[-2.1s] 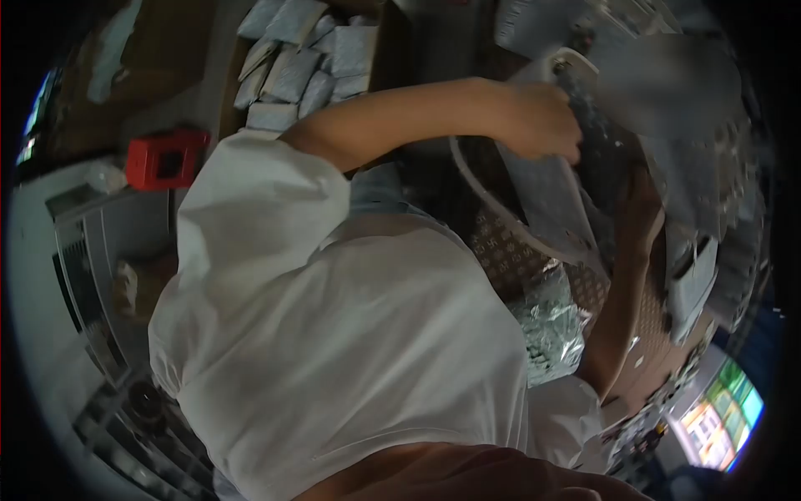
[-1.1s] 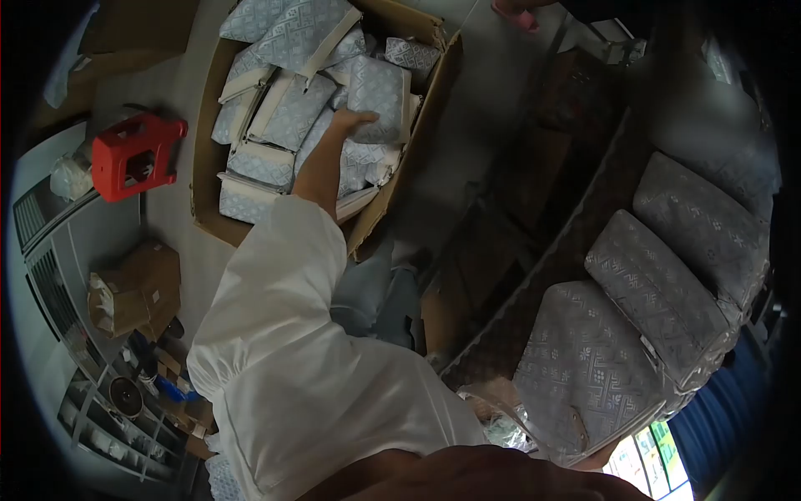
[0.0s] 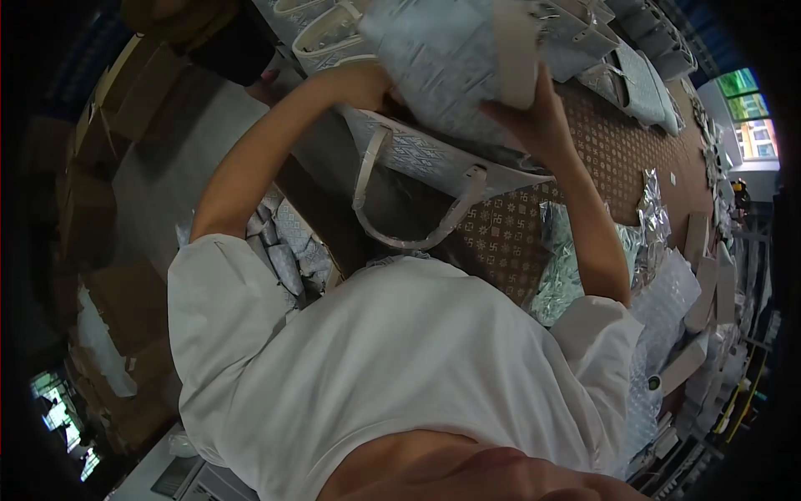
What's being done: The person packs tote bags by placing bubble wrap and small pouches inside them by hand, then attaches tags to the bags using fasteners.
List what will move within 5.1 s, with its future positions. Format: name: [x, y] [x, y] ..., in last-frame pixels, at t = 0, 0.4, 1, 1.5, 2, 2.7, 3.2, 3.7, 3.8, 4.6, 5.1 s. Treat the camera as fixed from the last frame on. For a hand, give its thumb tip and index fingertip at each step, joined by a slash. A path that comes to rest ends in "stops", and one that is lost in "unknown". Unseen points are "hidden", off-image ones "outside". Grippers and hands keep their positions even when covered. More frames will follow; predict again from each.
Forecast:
white patterned tote bag: [438, 144] [450, 138] [483, 138] [483, 146] [475, 153] [481, 159] [485, 148] [483, 157] [482, 158] [461, 106] [484, 107]
small patterned pouch: [453, 63] [455, 118] [517, 150] [517, 150] [517, 150] [517, 150] [517, 150] hidden hidden hidden hidden
dark hang tag: hidden hidden hidden hidden hidden hidden hidden hidden hidden [571, 176] [527, 171]
left hand: [390, 115]/[392, 107] [373, 134]/[381, 122] [427, 144]/[436, 135] [416, 154]/[431, 146] [417, 157]/[442, 154] [419, 160]/[431, 162] [433, 172]/[428, 160] [436, 175]/[434, 160] [438, 174]/[437, 161] [433, 129]/[425, 124] [539, 191]/[546, 175]
right hand: [504, 96]/[531, 60] [498, 134]/[489, 95] [456, 253]/[452, 241] [561, 113]/[560, 96] [477, 136]/[482, 143] [462, 147]/[469, 147] [561, 58]/[560, 62] [511, 151]/[505, 147] [499, 153]/[494, 149] [608, 115]/[595, 112] [530, 166]/[543, 169]

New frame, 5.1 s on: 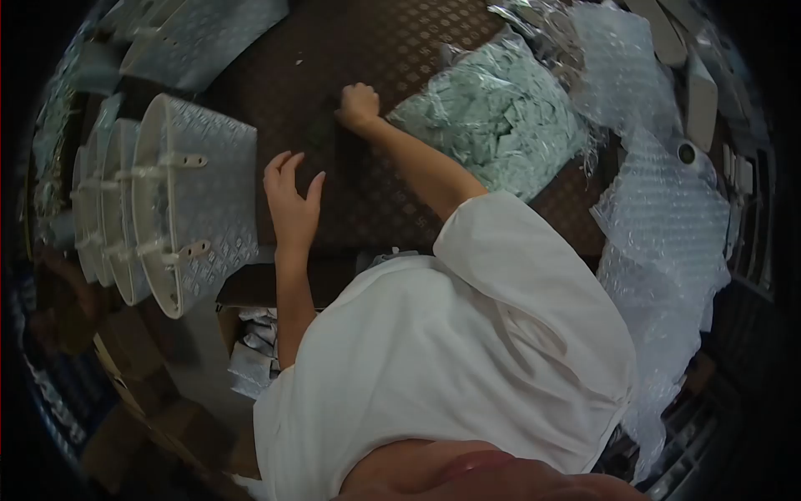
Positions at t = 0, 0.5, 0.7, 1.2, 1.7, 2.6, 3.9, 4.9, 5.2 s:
dark hang tag: [342, 115] [359, 171] [357, 170] [350, 160] [359, 169] [394, 159] [584, 459] [643, 432] [647, 432]
thin plastic tag fastener: hidden hidden hidden hidden [578, 205] [573, 331] [583, 480] hidden hidden
left hand: [311, 176]/[297, 160] [366, 154]/[361, 155] [365, 149]/[360, 153] [358, 143]/[347, 148] [368, 151]/[359, 153] [408, 169]/[396, 154] [591, 469]/[591, 469] [646, 437]/[646, 436] [649, 436]/[649, 436]
right hand: [334, 113]/[348, 98] [581, 159]/[588, 159] [583, 182]/[587, 189] [577, 192]/[580, 192] [585, 202]/[583, 204] [583, 339]/[581, 329] [581, 479]/[581, 479] [631, 463]/[632, 461] [612, 490]/[611, 490]

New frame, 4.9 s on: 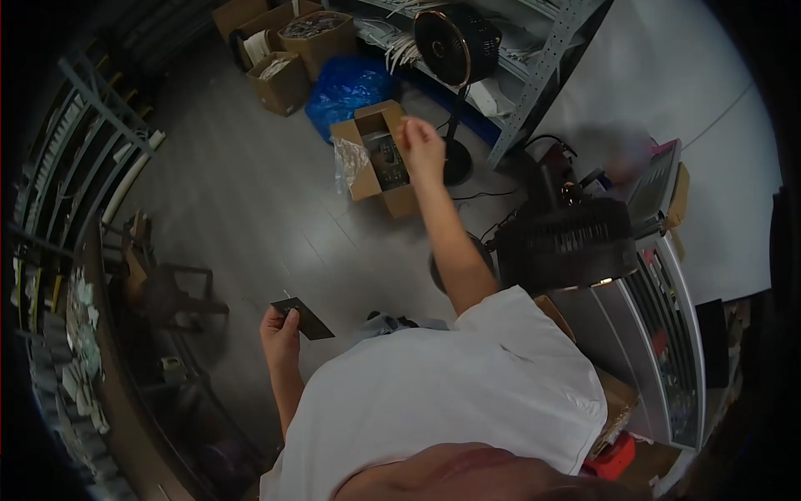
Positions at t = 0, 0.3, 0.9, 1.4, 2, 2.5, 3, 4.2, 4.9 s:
dark hang tag: [303, 318] [293, 215] [343, 92] [362, 81] [403, 72] [430, 106] [450, 316] outside outside
thin plastic tag fastener: hidden hidden hidden hidden hidden [442, 96] [478, 375] outside hidden
left hand: [294, 310]/[294, 304] [287, 211]/[287, 205] [337, 85]/[337, 83] [359, 77]/[360, 77] [401, 70]/[400, 70] [426, 103]/[433, 102] [454, 321]/[476, 327] outside outside
right hand: [411, 123]/[404, 122] [526, 32]/[525, 33] [485, 35]/[485, 22] [477, 34]/[476, 25] [532, 49]/[530, 43] [436, 98]/[440, 94] [460, 353]/[459, 352] outside outside

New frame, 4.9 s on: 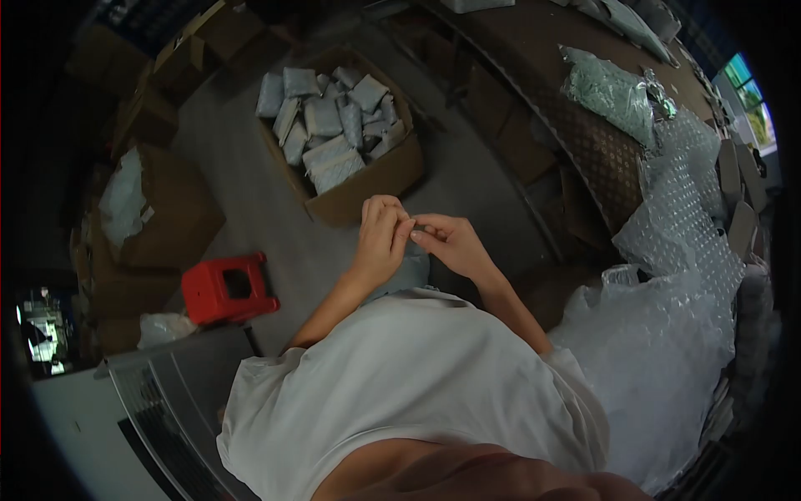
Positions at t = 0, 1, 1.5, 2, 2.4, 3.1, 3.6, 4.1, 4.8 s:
dark hang tag: [411, 228] [489, 17] outside outside outside outside stops
left hand: [408, 221]/[403, 220] outside outside outside outside outside outside outside [481, 17]/[489, 11]
right hand: [420, 231]/[416, 218] outside outside outside outside outside outside outside [605, 6]/[605, 7]

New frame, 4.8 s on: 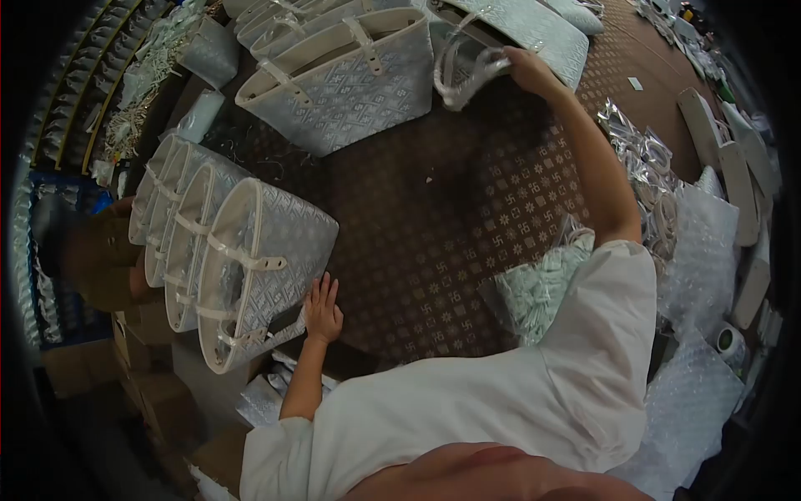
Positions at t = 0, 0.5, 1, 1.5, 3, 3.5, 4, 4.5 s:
white patterned tote bag: [519, 38] [455, 336] [444, 305] [479, 340] [464, 373] [459, 373] [456, 344] [608, 353]
long bubble wrap sheet: [682, 413] [682, 413] [682, 413] [682, 413] [682, 413] [682, 413] [682, 413] outside
left hand: [335, 306]/[335, 280] [393, 333]/[371, 285] [348, 301]/[374, 311] [456, 395]/[453, 371] [425, 422]/[427, 357] [440, 422]/[446, 378] [427, 400]/[435, 381] [573, 485]/[588, 461]
right hand: [500, 64]/[500, 63] [421, 268]/[370, 276] [508, 412]/[482, 414] [600, 301]/[602, 293] [673, 221]/[674, 215] [442, 356]/[442, 348] [491, 396]/[492, 377] [620, 419]/[640, 410]

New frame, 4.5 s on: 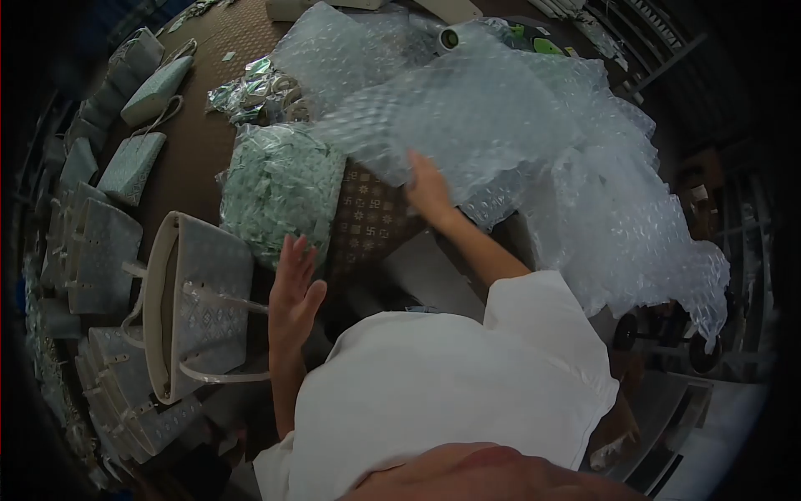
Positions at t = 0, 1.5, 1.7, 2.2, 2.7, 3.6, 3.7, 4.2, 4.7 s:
bubble wrap piece: [419, 125] [287, 296] [313, 281] [315, 221] [272, 323] [386, 140] [400, 125] [451, 98] [422, 101]
long bubble wrap sheet: [601, 188] [478, 123] [485, 104] [471, 123] [505, 111] [532, 141] stops
left hand: [314, 281]/[299, 249] [218, 457]/[210, 446] [198, 421]/[187, 429] [378, 208]/[360, 193] [178, 338]/[172, 336] [327, 250]/[317, 250] [348, 206]/[329, 195] [443, 126]/[449, 111] [408, 107]/[401, 112]
right hand: [413, 188]/[411, 159] [404, 224]/[386, 209] [420, 182]/[402, 180] [402, 177]/[397, 170] [507, 108]/[510, 105] [486, 44]/[485, 46] [483, 53]/[481, 54] [463, 64]/[464, 61] [415, 102]/[409, 94]

